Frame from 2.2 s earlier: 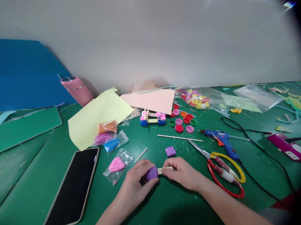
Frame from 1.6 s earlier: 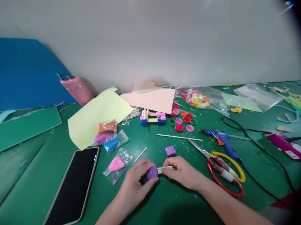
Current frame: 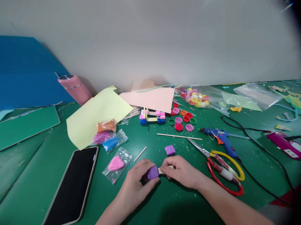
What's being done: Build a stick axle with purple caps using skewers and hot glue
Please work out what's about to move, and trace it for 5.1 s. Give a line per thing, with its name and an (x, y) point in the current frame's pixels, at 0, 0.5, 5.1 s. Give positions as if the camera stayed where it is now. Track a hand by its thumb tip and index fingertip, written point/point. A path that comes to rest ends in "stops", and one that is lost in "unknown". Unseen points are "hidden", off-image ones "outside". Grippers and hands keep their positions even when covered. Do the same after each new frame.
right hand: (158, 169)/(163, 176) (158, 169)/(164, 177) (178, 146)/(174, 148)

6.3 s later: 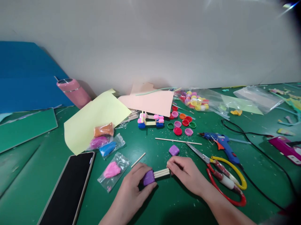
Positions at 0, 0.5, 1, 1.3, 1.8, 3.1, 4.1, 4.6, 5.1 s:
purple clay block with wooden sticks: (152, 176) (153, 177) (150, 173) (151, 175) (151, 175) (157, 174) (153, 182) (153, 186) (151, 185)
purple clay block: (174, 151) (174, 151) (175, 156) (175, 170) (173, 171) (174, 165) (173, 160) stops
left hand: (152, 182)/(153, 174) (153, 181)/(154, 173) (150, 178)/(151, 171) (151, 179)/(153, 172) (150, 179)/(153, 172) (158, 174)/(159, 174) (158, 178)/(159, 176) (157, 175)/(157, 178) (152, 173)/(155, 173)
right hand: (166, 163)/(170, 174) (179, 153)/(175, 147) (174, 160)/(167, 150) (174, 175)/(166, 164) (173, 176)/(164, 166) (174, 171)/(165, 159) (211, 170)/(208, 161) (220, 180)/(219, 165) (223, 182)/(220, 168)

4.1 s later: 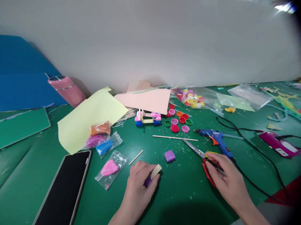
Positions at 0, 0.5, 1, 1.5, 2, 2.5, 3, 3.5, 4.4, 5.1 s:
purple clay block with wooden sticks: (150, 178) (150, 181) (149, 181) (148, 192) (147, 194) (151, 192) (152, 184) (152, 186) (152, 186) (149, 186)
red and yellow scissors: (210, 161) (210, 162) (214, 161) (185, 178) (184, 178) (182, 180) (183, 181) (184, 181) (185, 180) (170, 161)
left hand: (156, 174)/(157, 172) (154, 171)/(155, 174) (150, 169)/(153, 169) (152, 175)/(156, 184) (152, 179)/(157, 182) (153, 182)/(159, 190) (153, 183)/(158, 195) (153, 182)/(155, 198) (154, 182)/(158, 196) (146, 168)/(151, 166)
right hand: (206, 164)/(203, 156) (214, 173)/(214, 160) (217, 176)/(214, 162) (189, 199)/(182, 176) (192, 208)/(183, 172) (191, 212)/(183, 176) (191, 195)/(187, 181) (192, 190)/(191, 184) (189, 192)/(191, 181) (162, 180)/(162, 165)

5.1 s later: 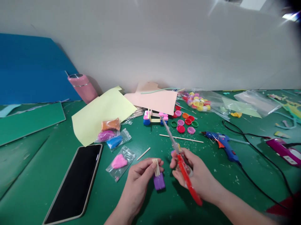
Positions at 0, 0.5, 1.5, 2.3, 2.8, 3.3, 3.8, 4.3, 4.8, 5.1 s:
purple clay block with wooden sticks: (159, 178) (153, 163) (154, 172) (158, 189) (157, 186) (154, 183) (154, 178) (152, 176) stops
red and yellow scissors: (180, 156) (159, 154) (170, 149) (174, 151) (177, 151) (191, 171) (191, 176) stops
left hand: (155, 162)/(160, 161) (153, 163)/(157, 156) (159, 168)/(163, 162) (164, 172)/(171, 178) (162, 166)/(165, 171) (158, 166)/(162, 169) (161, 173)/(164, 174) (161, 173)/(166, 177) (160, 175)/(166, 180) (161, 174)/(166, 183)
right hand: (170, 174)/(170, 161) (154, 169)/(157, 157) (155, 162)/(162, 149) (160, 163)/(165, 153) (165, 162)/(168, 153) (191, 190)/(194, 176) (193, 194)/(193, 178) (192, 195)/(195, 180) (189, 194)/(196, 181) (189, 190)/(195, 179)

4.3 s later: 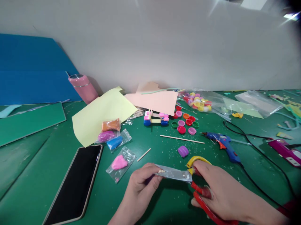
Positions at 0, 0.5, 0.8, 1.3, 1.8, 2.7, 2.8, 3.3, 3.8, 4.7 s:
purple clay block with wooden sticks: (152, 178) (152, 179) (151, 180) (152, 181) (152, 181) (153, 182) (153, 182) (151, 181) (154, 188) (161, 198)
red and yellow scissors: (193, 179) (193, 180) (193, 179) (195, 179) (194, 178) (196, 179) (196, 178) (195, 177) (213, 156) (230, 166)
left hand: (162, 175)/(167, 179) (161, 176)/(167, 182) (162, 176)/(167, 185) (163, 180)/(170, 181) (163, 178)/(168, 184) (164, 178)/(169, 186) (164, 178)/(169, 186) (163, 177)/(167, 185) (162, 170)/(164, 174) (178, 177)/(177, 162)
right hand: (194, 197)/(196, 182) (191, 196)/(197, 183) (190, 192)/(197, 181) (195, 197)/(196, 178) (192, 194)/(197, 179) (195, 195)/(196, 176) (194, 193)/(196, 176) (192, 190)/(197, 179) (208, 165)/(212, 156) (174, 183)/(167, 186)

